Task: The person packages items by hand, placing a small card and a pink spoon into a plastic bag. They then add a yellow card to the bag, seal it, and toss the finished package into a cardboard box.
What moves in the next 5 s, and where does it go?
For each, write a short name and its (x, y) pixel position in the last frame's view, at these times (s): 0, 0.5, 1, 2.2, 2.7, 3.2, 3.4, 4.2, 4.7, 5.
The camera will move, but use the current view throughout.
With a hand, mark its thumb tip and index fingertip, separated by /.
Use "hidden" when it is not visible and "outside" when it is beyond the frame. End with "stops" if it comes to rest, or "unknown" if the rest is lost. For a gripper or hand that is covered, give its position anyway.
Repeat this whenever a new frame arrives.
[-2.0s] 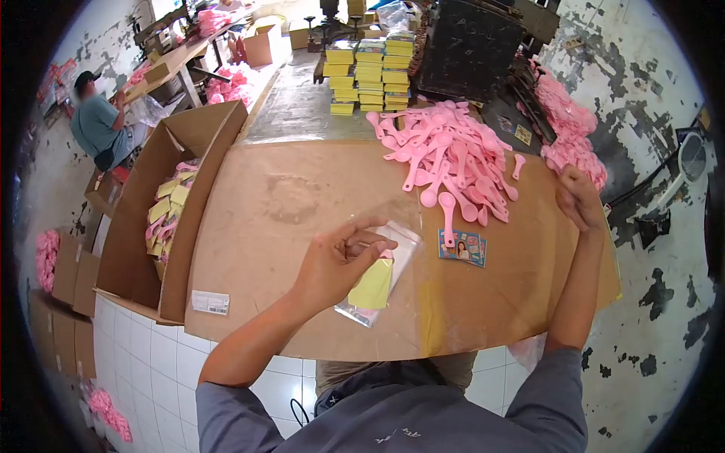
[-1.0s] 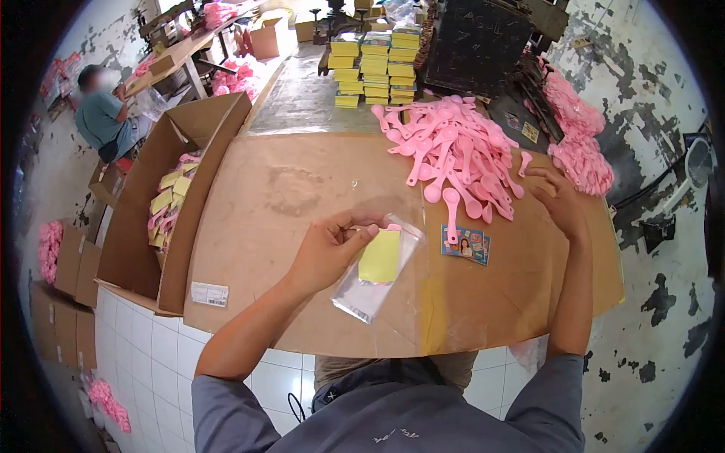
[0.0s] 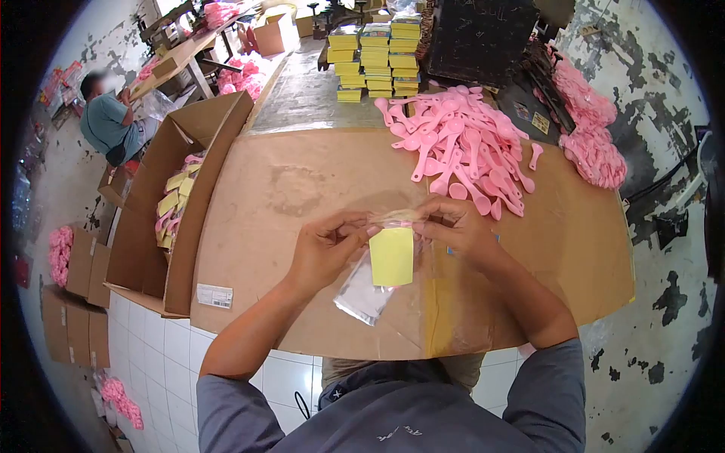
clear packet with yellow-backed card and pink spoon: (392, 255) (394, 258) (393, 259) (199, 123) hidden hidden hidden hidden hidden hidden
blue picture card with yellow back: (472, 244) (472, 244) (472, 244) (472, 244) (474, 240) (492, 208) (451, 229) (409, 257) (389, 264) (389, 264)
clear plastic bag: hidden hidden hidden (382, 267) (382, 267) (381, 262) (388, 259) (404, 261) (391, 263) (390, 263)
pink plastic spoon: (462, 213) (462, 213) (462, 213) (462, 213) (462, 213) (462, 213) (462, 213) (462, 213) (457, 215) (451, 230)
left hand: (367, 234)/(374, 221) (368, 232)/(375, 224) (372, 230)/(373, 211) (209, 163)/(227, 144) (377, 244)/(367, 236) (377, 232)/(384, 225) (390, 244)/(392, 246) (394, 249)/(397, 245) (388, 240)/(392, 236) (391, 243)/(394, 236)
right hand: (418, 227)/(410, 219) (422, 230)/(414, 227) (416, 233)/(413, 227) (481, 207)/(480, 194) (486, 241)/(486, 225) (498, 212)/(498, 195) (463, 226)/(460, 211) (435, 250)/(429, 237) (458, 226)/(461, 210) (455, 235)/(450, 225)

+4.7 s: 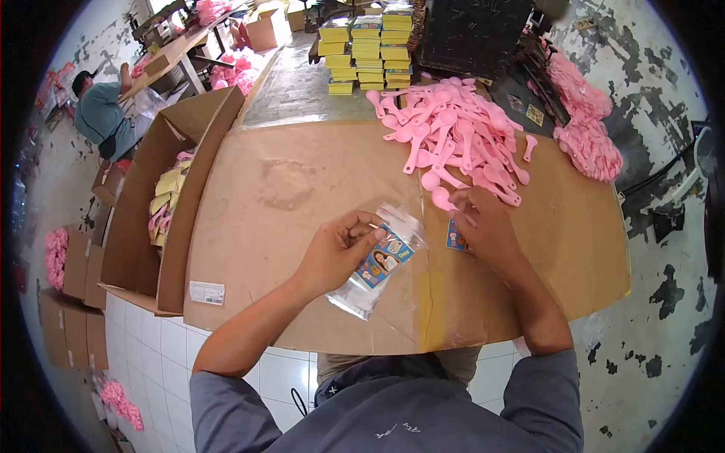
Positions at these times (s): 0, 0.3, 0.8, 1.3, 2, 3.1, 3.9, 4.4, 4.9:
blue picture card with yellow back: (381, 257) (381, 258) (378, 275) (381, 275) (376, 285) (381, 289) (376, 261) (383, 253) (392, 252)
clear plastic bag: (383, 256) (382, 256) (381, 271) (385, 271) (381, 278) (383, 281) (378, 255) (383, 248) (392, 250)
pink plastic spoon: (450, 206) (443, 222) (427, 245) (425, 244) (368, 283) (385, 271) (382, 245) (396, 227) (399, 219)
left hand: (380, 233)/(383, 229) (383, 235)/(385, 229) (389, 251)/(392, 242) (389, 249)/(396, 241) (387, 253)/(401, 250) (377, 239)/(382, 212) (366, 220)/(375, 220) (370, 224)/(379, 211) (374, 229)/(382, 221)
right hand: (451, 218)/(454, 202) (448, 227)/(443, 216) (437, 243)/(429, 236) (438, 234)/(430, 228) (413, 269)/(392, 245) (402, 235)/(397, 218) (572, 175)/(568, 165) (460, 217)/(446, 194) (411, 222)/(403, 217)

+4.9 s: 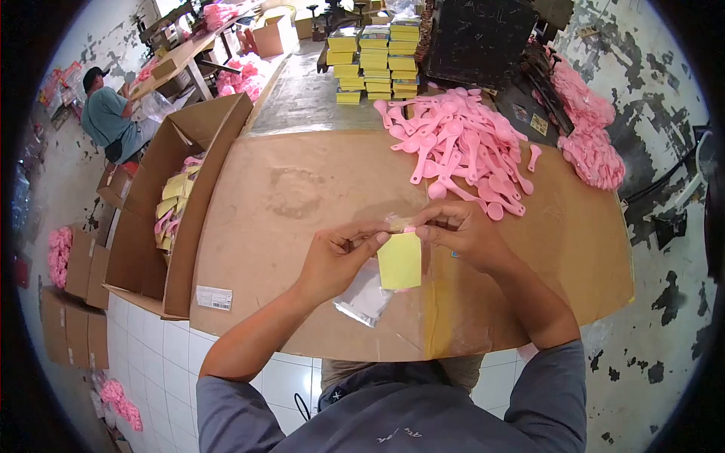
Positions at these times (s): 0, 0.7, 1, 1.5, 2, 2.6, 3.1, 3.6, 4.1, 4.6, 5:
blue picture card with yellow back: (400, 262) (402, 262) (402, 263) (399, 260) (322, 176) hidden hidden hidden hidden hidden hidden
clear plastic bag: (400, 259) (402, 262) (402, 263) (399, 260) (328, 181) hidden hidden hidden hidden hidden hidden
pink plastic spoon: (409, 230) hidden hidden hidden (348, 210) hidden hidden hidden hidden hidden hidden
blue picture card with yellow back: (472, 256) (472, 256) (472, 256) (472, 256) (472, 256) (478, 239) (437, 272) (430, 280) (428, 282) (430, 282) (446, 237)
clear plastic bag: hidden hidden hidden hidden (380, 269) (380, 269) (380, 271) (377, 272) (378, 271) (378, 271) (382, 229)
left hand: (383, 238)/(390, 230) (377, 243)/(390, 233) (382, 242)/(391, 233) (377, 237)/(388, 226) (306, 190)/(308, 184) (381, 244)/(372, 230) (373, 238)/(371, 234) (371, 235)/(375, 228) (382, 242)/(374, 219) (368, 239)/(361, 238) (364, 224)/(356, 200)
right hand: (419, 232)/(411, 227) (429, 239)/(420, 234) (424, 242)/(417, 234) (418, 263)/(404, 225) (468, 222)/(465, 201) (479, 245)/(479, 231) (438, 270)/(420, 252) (440, 275)/(421, 253) (437, 275)/(415, 251) (438, 277)/(416, 252) (453, 246)/(442, 222)

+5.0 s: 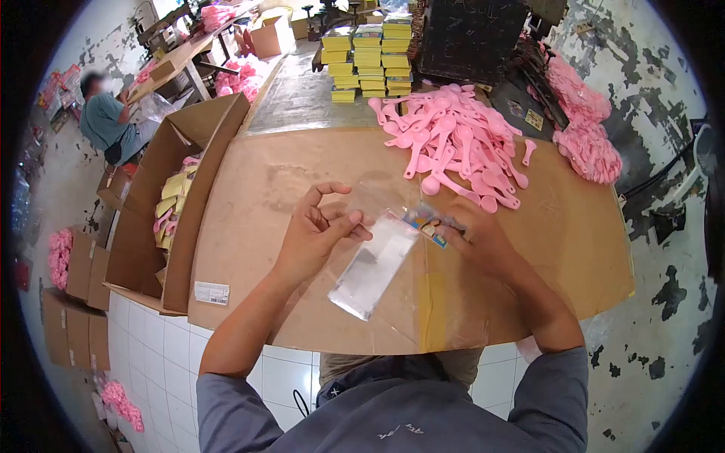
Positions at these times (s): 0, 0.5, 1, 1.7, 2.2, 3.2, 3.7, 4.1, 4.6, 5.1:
blue picture card with yellow back: (434, 225) (408, 226) (378, 264) (380, 263) (374, 261) (385, 274) (379, 282) (387, 270) (390, 262) (394, 252)
clear plastic bag: (374, 221) (381, 249) (378, 264) (380, 263) (378, 264) (387, 267) (380, 278) (388, 266) (391, 259) (394, 251)
pink plastic spoon: (455, 189) (455, 189) (455, 189) (422, 206) (376, 272) (391, 247) hidden hidden hidden (393, 279)
left hand: (356, 216)/(348, 193) (373, 233)/(364, 194) (382, 245)/(381, 211) (387, 250)/(388, 218) (380, 240)/(386, 221) (381, 239)/(392, 215) (384, 252)/(384, 220) (376, 238)/(381, 211) (373, 228)/(377, 208) (375, 231)/(384, 218)
right hand: (446, 238)/(434, 215) (427, 214)/(412, 193) (403, 239)/(401, 231) (423, 201)/(429, 161) (410, 223)/(402, 203) (412, 213)/(410, 198) (406, 216)/(407, 205) (577, 190)/(570, 178) (471, 222)/(467, 190) (408, 230)/(398, 216)

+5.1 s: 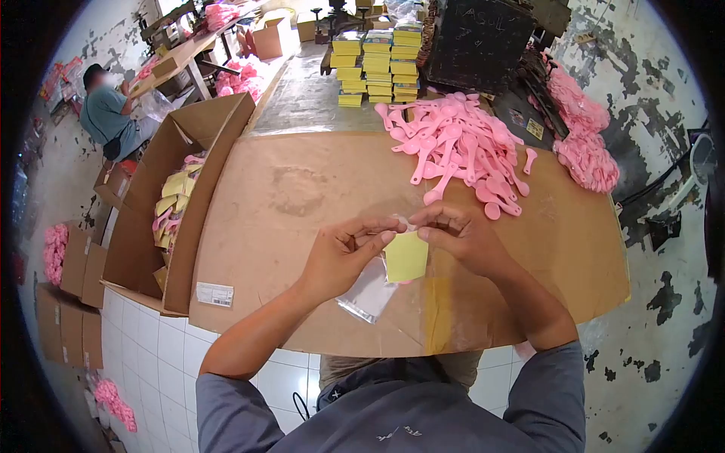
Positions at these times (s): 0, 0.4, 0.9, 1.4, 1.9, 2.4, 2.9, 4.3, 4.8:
blue picture card with yellow back: (406, 256) (410, 258) (408, 257) (392, 248) hidden hidden hidden hidden hidden
pink plastic spoon: (404, 282) (408, 286) (407, 289) (389, 286) hidden hidden hidden hidden hidden
card bundle with green band: hidden hidden (350, 37) (350, 37) (350, 37) (353, 47) (351, 59) (421, 241) (413, 258)
left hand: (388, 235)/(396, 222) (385, 240)/(395, 229) (384, 237)/(395, 227) (374, 249)/(378, 227) (184, 176)/(168, 157) (363, 50)/(348, 34) (344, 84)/(325, 42) (406, 271)/(415, 199) (409, 286)/(421, 219)
right hand: (420, 235)/(409, 221) (431, 232)/(420, 227) (428, 241)/(418, 225) (433, 251)/(421, 222) (494, 252)/(490, 238) (485, 249)/(484, 239) (487, 252)/(486, 242) (440, 263)/(448, 202) (435, 281)/(429, 224)

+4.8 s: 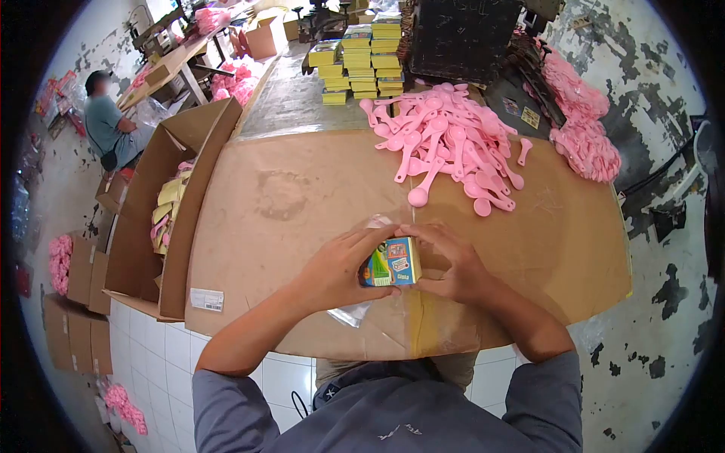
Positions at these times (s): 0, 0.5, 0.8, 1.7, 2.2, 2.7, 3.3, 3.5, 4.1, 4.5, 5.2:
card bundle with green band: (389, 263) (379, 264) (366, 260) (344, 109) stops
small stack of blue picture cards: hidden (410, 268) (424, 258) (477, 247) (453, 241) stops
blue picture card with yellow back: hidden hidden (433, 248) (460, 244) (463, 238) (393, 269) (416, 211) (415, 234) (403, 250) (386, 265) (372, 257)
clear plastic bag: (367, 270) (367, 270) (367, 270) (367, 270) (367, 270) (359, 274) (376, 251) (374, 256) (380, 262) (384, 268) (374, 256)
pink plastic spoon: hidden hidden hidden hidden hidden hidden hidden (479, 199) (479, 199) (479, 199) (439, 212)
left hand: (388, 290)/(397, 221) (380, 297)/(387, 237) (368, 289)/(373, 231) (337, 115)/(330, 81) (376, 248)/(362, 231) (360, 241)/(357, 233) (373, 237)/(367, 204) (375, 244)/(369, 204) (381, 252)/(376, 203) (384, 256)/(381, 208) (377, 240)/(380, 215)
right hand: (416, 284)/(406, 226) (420, 287)/(413, 233) (458, 273)/(455, 226) (484, 272)/(483, 236) (475, 237)/(479, 221) (410, 257)/(404, 249) (431, 208)/(425, 196) (430, 221)/(423, 206) (415, 238)/(408, 220) (406, 246)/(404, 236) (455, 213)/(449, 201)

